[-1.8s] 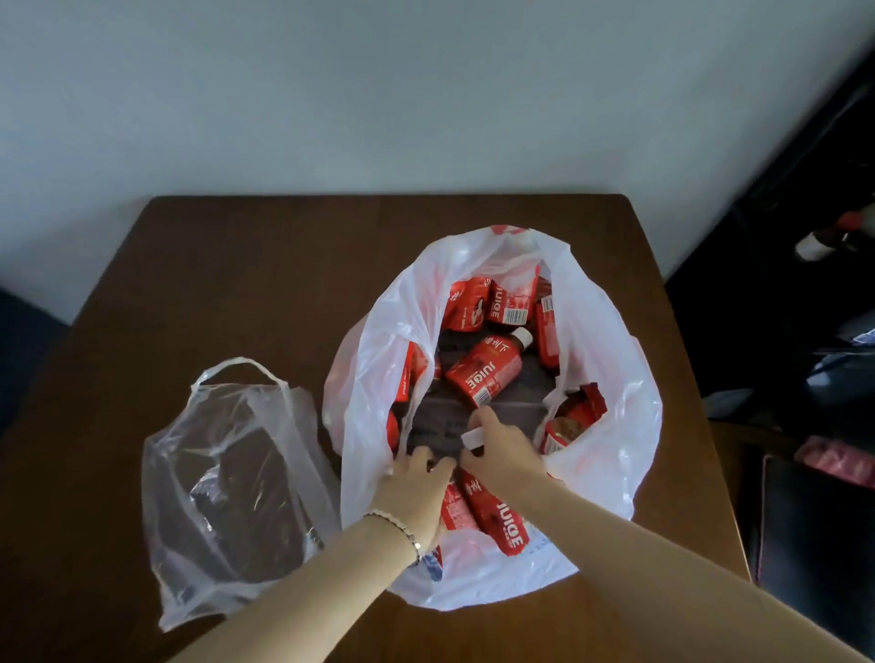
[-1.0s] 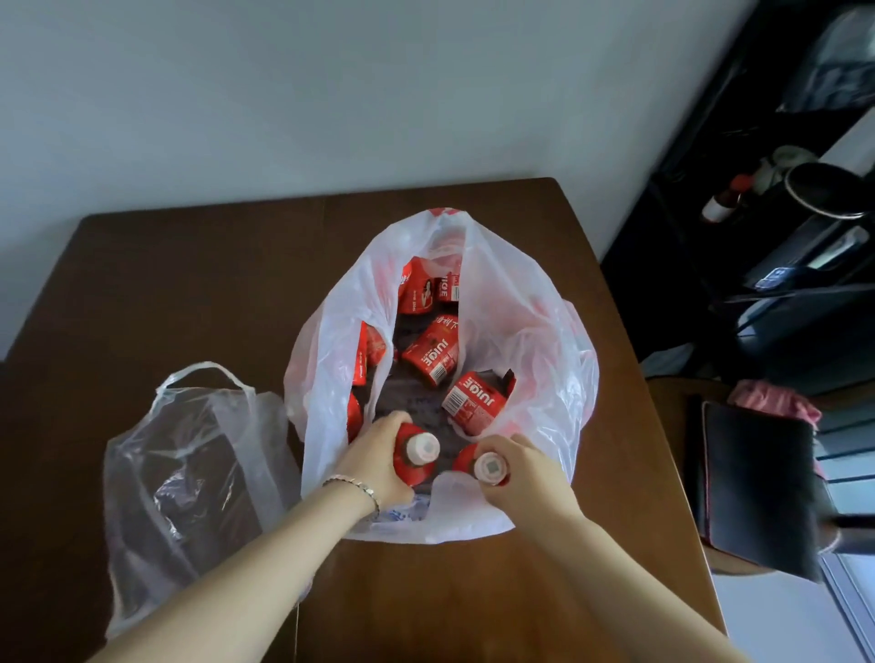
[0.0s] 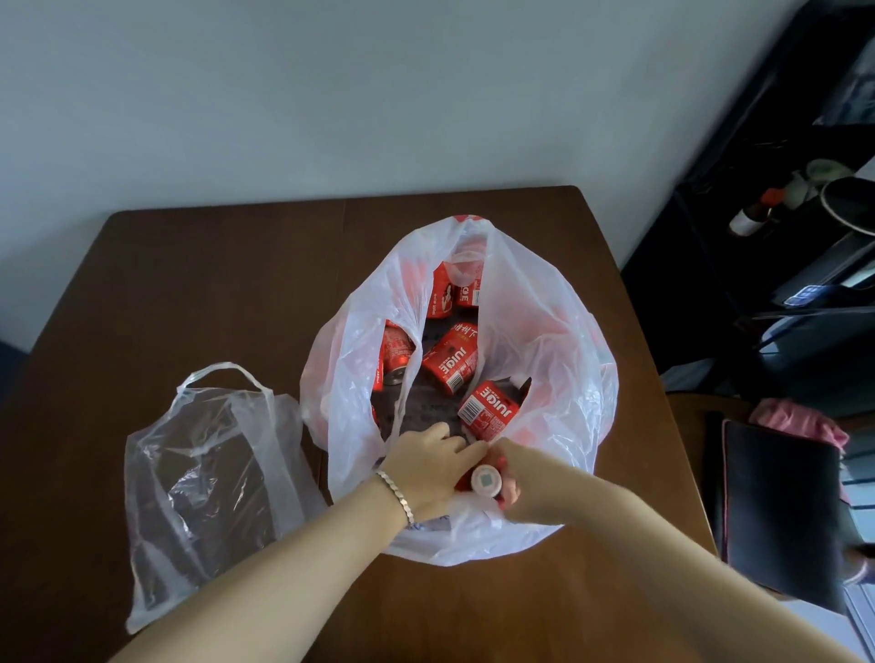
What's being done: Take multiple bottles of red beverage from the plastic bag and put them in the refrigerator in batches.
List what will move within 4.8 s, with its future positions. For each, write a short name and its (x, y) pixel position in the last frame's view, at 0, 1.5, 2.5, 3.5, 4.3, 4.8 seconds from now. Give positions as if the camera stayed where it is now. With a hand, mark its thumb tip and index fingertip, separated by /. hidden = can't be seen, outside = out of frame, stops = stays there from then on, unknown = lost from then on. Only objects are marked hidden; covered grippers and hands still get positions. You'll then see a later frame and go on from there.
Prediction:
red juice bottle: (484, 480) (516, 450) (757, 500) hidden hidden hidden
red juice bottle: (491, 409) (599, 435) outside hidden hidden hidden
left hand: (469, 511)/(479, 460) (500, 437)/(508, 405) (871, 491)/(786, 398) unknown
right hand: (485, 503)/(477, 467) (618, 423)/(647, 403) outside unknown

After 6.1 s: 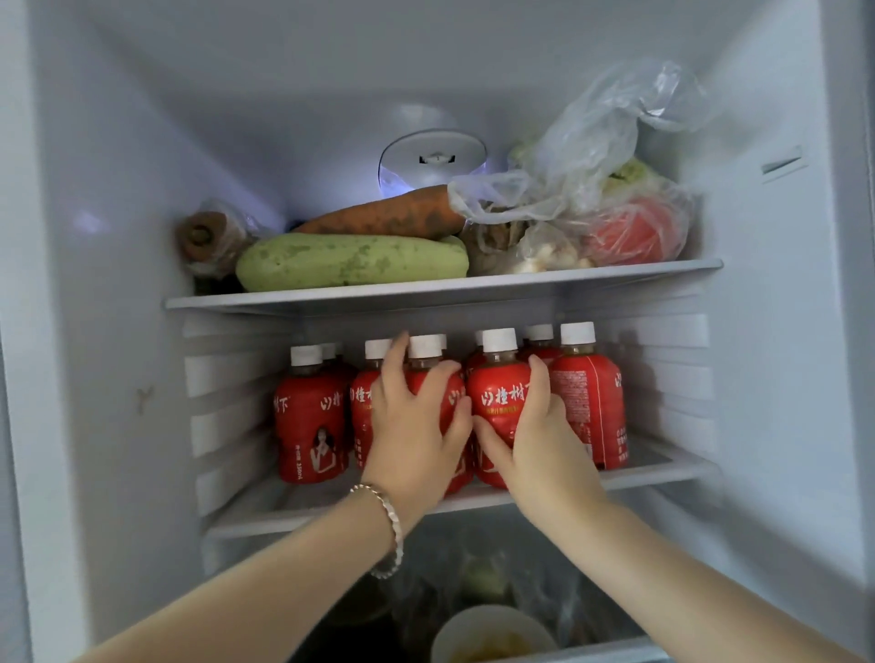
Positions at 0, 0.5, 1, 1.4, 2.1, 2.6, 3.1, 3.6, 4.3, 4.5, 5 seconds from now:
red juice bottle: (310, 421) (310, 421) (305, 402) (302, 397) (317, 439) hidden hidden hidden hidden hidden hidden
red juice bottle: (372, 407) (372, 407) (377, 410) (375, 405) (396, 433) hidden hidden hidden hidden hidden hidden
red juice bottle: (437, 417) (443, 400) (445, 405) (445, 405) (445, 405) hidden hidden hidden hidden hidden hidden
red juice bottle: (502, 406) (512, 402) (507, 398) (502, 396) (543, 416) hidden hidden hidden hidden hidden hidden
red juice bottle: (588, 403) (593, 392) (566, 381) (562, 379) (619, 410) hidden hidden hidden hidden hidden hidden
left hand: (463, 392)/(459, 356) (484, 416)/(480, 361) (410, 422)/(299, 345) (412, 428)/(303, 356) (261, 606)/(262, 601) unknown
right hand: (471, 415)/(534, 342) (525, 420)/(611, 345) (479, 433)/(582, 345) (469, 423)/(567, 342) (413, 564)/(422, 578) unknown

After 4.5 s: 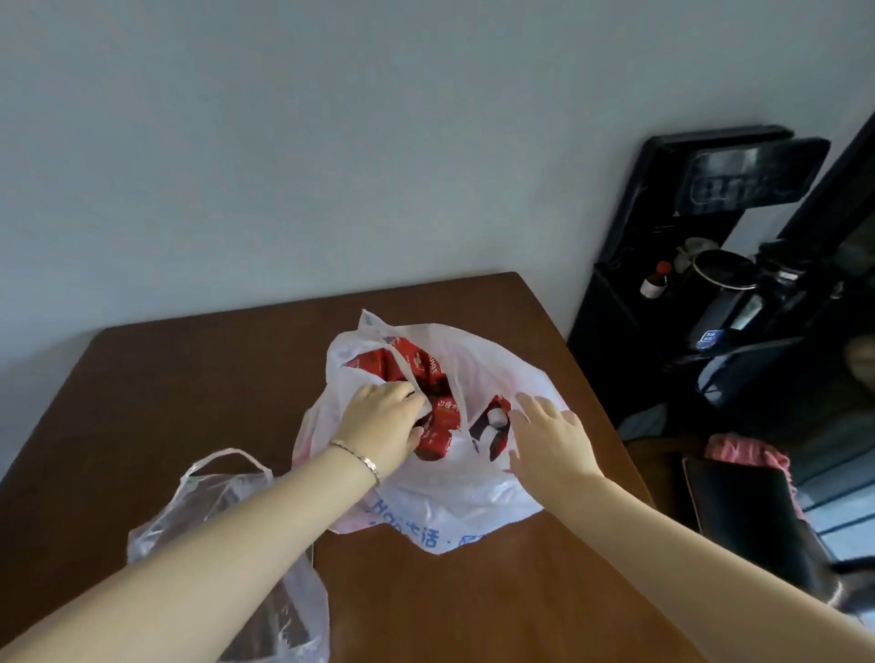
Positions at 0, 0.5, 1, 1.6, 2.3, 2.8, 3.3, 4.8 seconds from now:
red juice bottle: (437, 428) (437, 428) (437, 428) (437, 428) (437, 428) (437, 428) (437, 428) (426, 442)
red juice bottle: hidden hidden (526, 403) (526, 403) (497, 440) (487, 416) (499, 407) (497, 423)
red juice bottle: hidden (523, 380) (523, 380) (523, 380) (523, 380) (506, 408) hidden hidden
left hand: (425, 415)/(431, 381) (353, 451)/(358, 429) (494, 513)/(488, 498) (514, 491)/(507, 502) (467, 505)/(465, 493) (469, 492)/(459, 469) (485, 458)/(469, 444) (431, 432)/(415, 415)
right hand: (500, 442)/(504, 409) (581, 352)/(566, 375) (588, 412)/(567, 385) (584, 437)/(575, 447) (498, 394)/(501, 386) (490, 435)/(476, 425) (459, 483)/(467, 464) (465, 469)/(476, 454)

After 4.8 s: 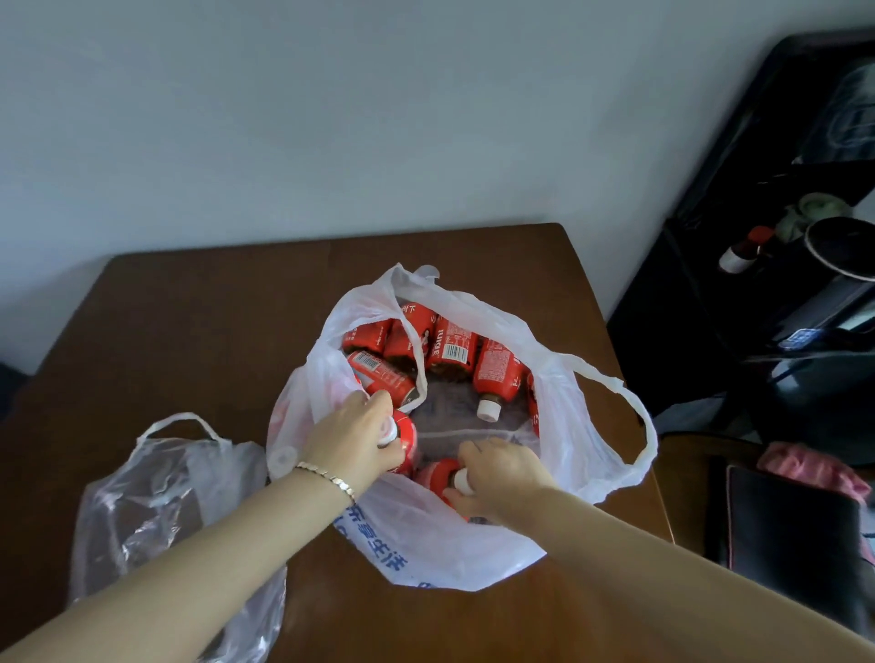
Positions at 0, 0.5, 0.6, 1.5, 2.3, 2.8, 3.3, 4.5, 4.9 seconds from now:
red juice bottle: (396, 442) (317, 427) (310, 416) hidden hidden hidden hidden hidden hidden
red juice bottle: (443, 481) (305, 505) (218, 511) hidden hidden hidden hidden hidden hidden
red juice bottle: hidden (412, 543) (375, 594) hidden hidden hidden hidden hidden hidden
left hand: (402, 431)/(388, 407) (353, 384)/(330, 360) (354, 372)/(327, 350) unknown
right hand: (441, 475)/(462, 455) (429, 423)/(469, 411) (436, 397)/(485, 397) unknown

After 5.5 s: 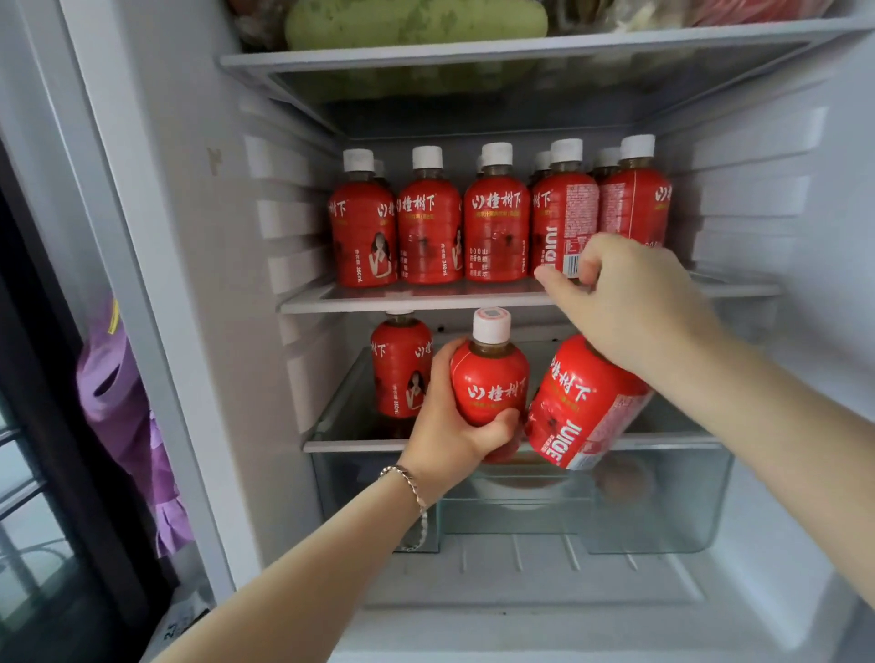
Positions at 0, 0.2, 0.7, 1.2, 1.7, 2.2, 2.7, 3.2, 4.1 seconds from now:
red juice bottle: (402, 364) (402, 364) (402, 364) (402, 364) (395, 345) (382, 332) (381, 334) (378, 334) (407, 343)
red juice bottle: (488, 390) (489, 389) (493, 389) (489, 367) (443, 344) (429, 337) (424, 335) (423, 332) (460, 340)
red juice bottle: (588, 396) (586, 396) (584, 400) (558, 363) (491, 340) (474, 327) (468, 330) (477, 331) (477, 331)
left hand: (519, 411)/(483, 343) (518, 412)/(482, 343) (522, 410)/(484, 344) (515, 392)/(453, 350) (424, 382)/(425, 372) (416, 362)/(399, 330) (416, 361)/(394, 335) (413, 360)/(395, 338) (329, 502)/(319, 503)
right hand: (535, 261)/(577, 285) (545, 273)/(584, 290) (567, 302)/(592, 313) (502, 371)/(588, 335) (456, 371)/(528, 334) (445, 363)/(460, 335) (426, 363)/(433, 356) (420, 366)/(419, 352) (387, 504)/(374, 507)

